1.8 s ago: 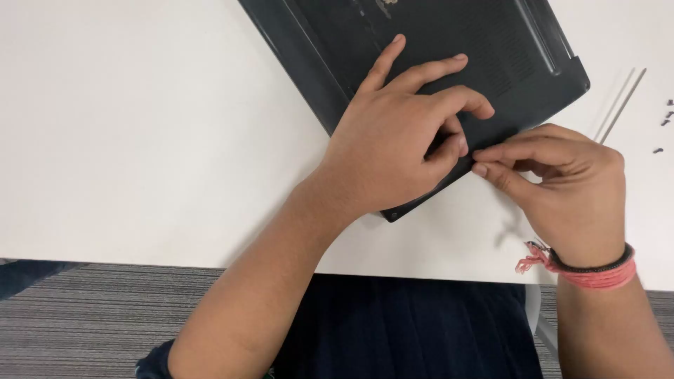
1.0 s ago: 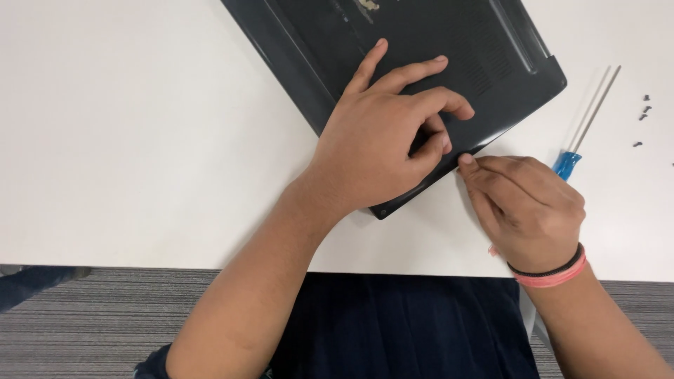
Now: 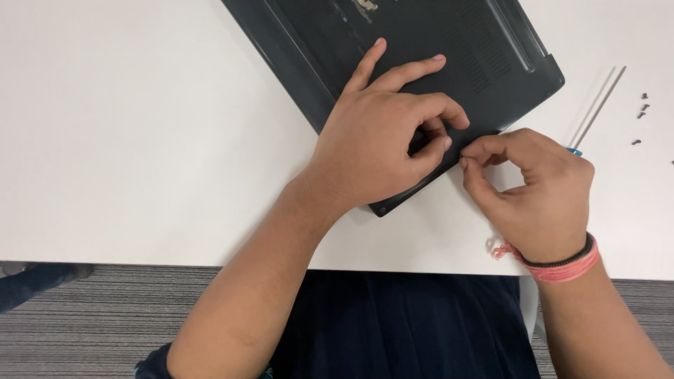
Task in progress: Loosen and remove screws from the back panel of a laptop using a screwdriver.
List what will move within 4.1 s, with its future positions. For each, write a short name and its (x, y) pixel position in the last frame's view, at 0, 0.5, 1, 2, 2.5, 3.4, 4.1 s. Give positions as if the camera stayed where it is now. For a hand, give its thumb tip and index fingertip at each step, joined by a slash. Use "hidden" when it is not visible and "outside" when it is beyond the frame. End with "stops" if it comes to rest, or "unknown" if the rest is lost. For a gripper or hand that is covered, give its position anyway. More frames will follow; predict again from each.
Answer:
right hand: (468, 160)/(475, 152) (462, 157)/(469, 152) (460, 159)/(463, 150) (463, 157)/(469, 154) (457, 160)/(465, 152) (471, 157)/(481, 143) (554, 159)/(558, 156)

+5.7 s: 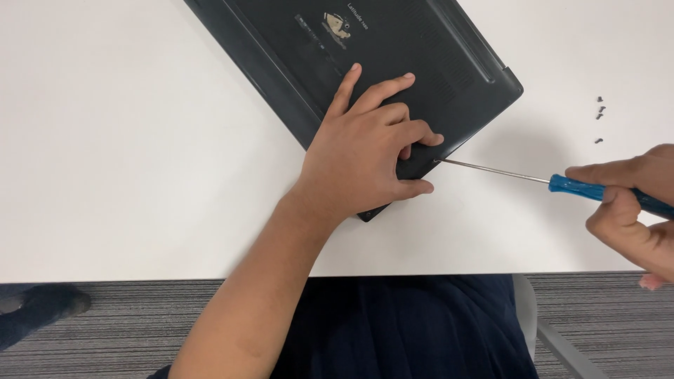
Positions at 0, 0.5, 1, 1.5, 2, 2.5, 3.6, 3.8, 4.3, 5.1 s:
blue-handled screwdriver: hidden (545, 186) (514, 178) (526, 175) (518, 160) (543, 167) (572, 140) (564, 150) (588, 131) (559, 142)
left hand: (428, 187)/(431, 149) (438, 194)/(440, 151) (447, 192)/(454, 165) (478, 190)/(486, 171) (474, 174)/(482, 169) (470, 173)/(475, 168) (464, 130)/(488, 125) (453, 113)/(486, 111) (453, 115)/(487, 111) (441, 118)/(486, 117)

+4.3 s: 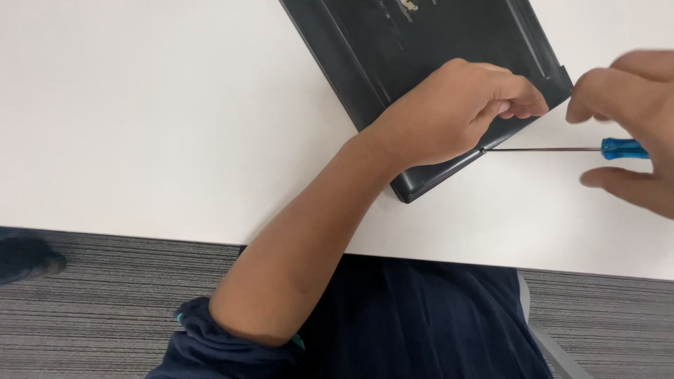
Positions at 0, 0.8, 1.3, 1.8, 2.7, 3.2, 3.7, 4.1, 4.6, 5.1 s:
blue-handled screwdriver: (598, 149) (588, 149) (593, 144) (578, 147) (571, 169) (559, 191) (619, 191) (586, 199) (590, 200) (570, 178)
left hand: (509, 100)/(543, 102) (492, 103)/(536, 110) (528, 158)/(527, 152) (514, 154)/(513, 148) (502, 95)/(536, 88) (497, 93)/(527, 90) (495, 91)/(523, 89) (491, 85)/(521, 86) (488, 87)/(521, 85) (500, 94)/(527, 93)
right hand: (627, 152)/(630, 139) (595, 167)/(590, 148) (578, 164)/(604, 136) (618, 143)/(630, 140) (583, 193)/(577, 170) (585, 221)/(572, 195) (638, 210)/(643, 213) (607, 221)/(588, 247) (650, 229)/(615, 228) (593, 179)/(608, 214)

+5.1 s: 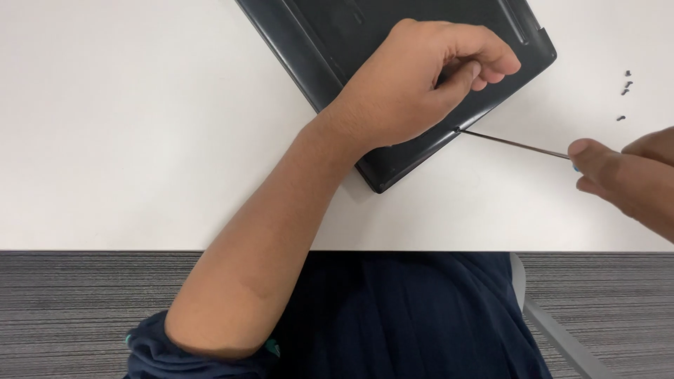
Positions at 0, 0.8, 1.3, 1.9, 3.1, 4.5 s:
blue-handled screwdriver: (560, 156) (576, 130) (582, 126) (571, 115) (590, 150) (486, 153)
left hand: (481, 68)/(510, 66) (487, 117)/(491, 122) (491, 112)/(511, 108) (494, 136)/(495, 125) (452, 70)/(504, 62) (412, 19)/(471, 1)
right hand: (584, 156)/(598, 192) (589, 136)/(595, 106) (592, 150)/(593, 143) (567, 119)/(587, 109) (576, 174)/(596, 156) (468, 143)/(465, 122)

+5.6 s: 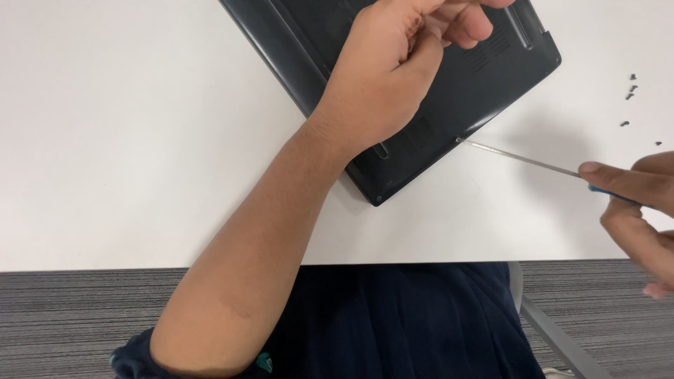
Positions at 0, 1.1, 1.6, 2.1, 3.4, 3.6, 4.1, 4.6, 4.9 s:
blue-handled screwdriver: (577, 175) hidden (594, 173) hidden (543, 138) (549, 126) (550, 120) (557, 108) (554, 102)
left hand: (435, 23)/(495, 7) (442, 23)/(481, 25) (455, 20)/(488, 17) (474, 33)/(539, 24) (519, 154)/(529, 139) (517, 145)/(520, 134) (514, 137)/(525, 127) (513, 134)/(516, 127) (521, 131)/(530, 112)

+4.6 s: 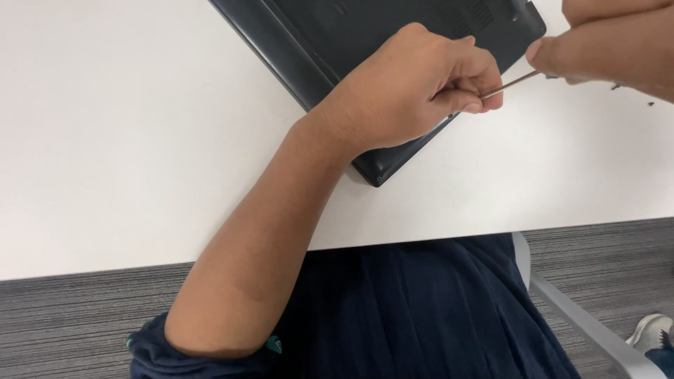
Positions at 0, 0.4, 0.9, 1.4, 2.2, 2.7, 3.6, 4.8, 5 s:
blue-handled screwdriver: (529, 76) (527, 72) (550, 79) (533, 94) (596, 155) (516, 147) (496, 177) (486, 200) (488, 199)
black laptop: (378, 21) (378, 21) (378, 21) (378, 21) (378, 21) (362, 9) (354, 20) (357, 30) (359, 28)
left hand: (491, 106)/(493, 100) (498, 103)/(504, 83) (496, 104)/(496, 90) (477, 66)/(506, 64) (438, 39)/(476, 40) (434, 119)/(442, 92) (396, 142)/(403, 120) stops

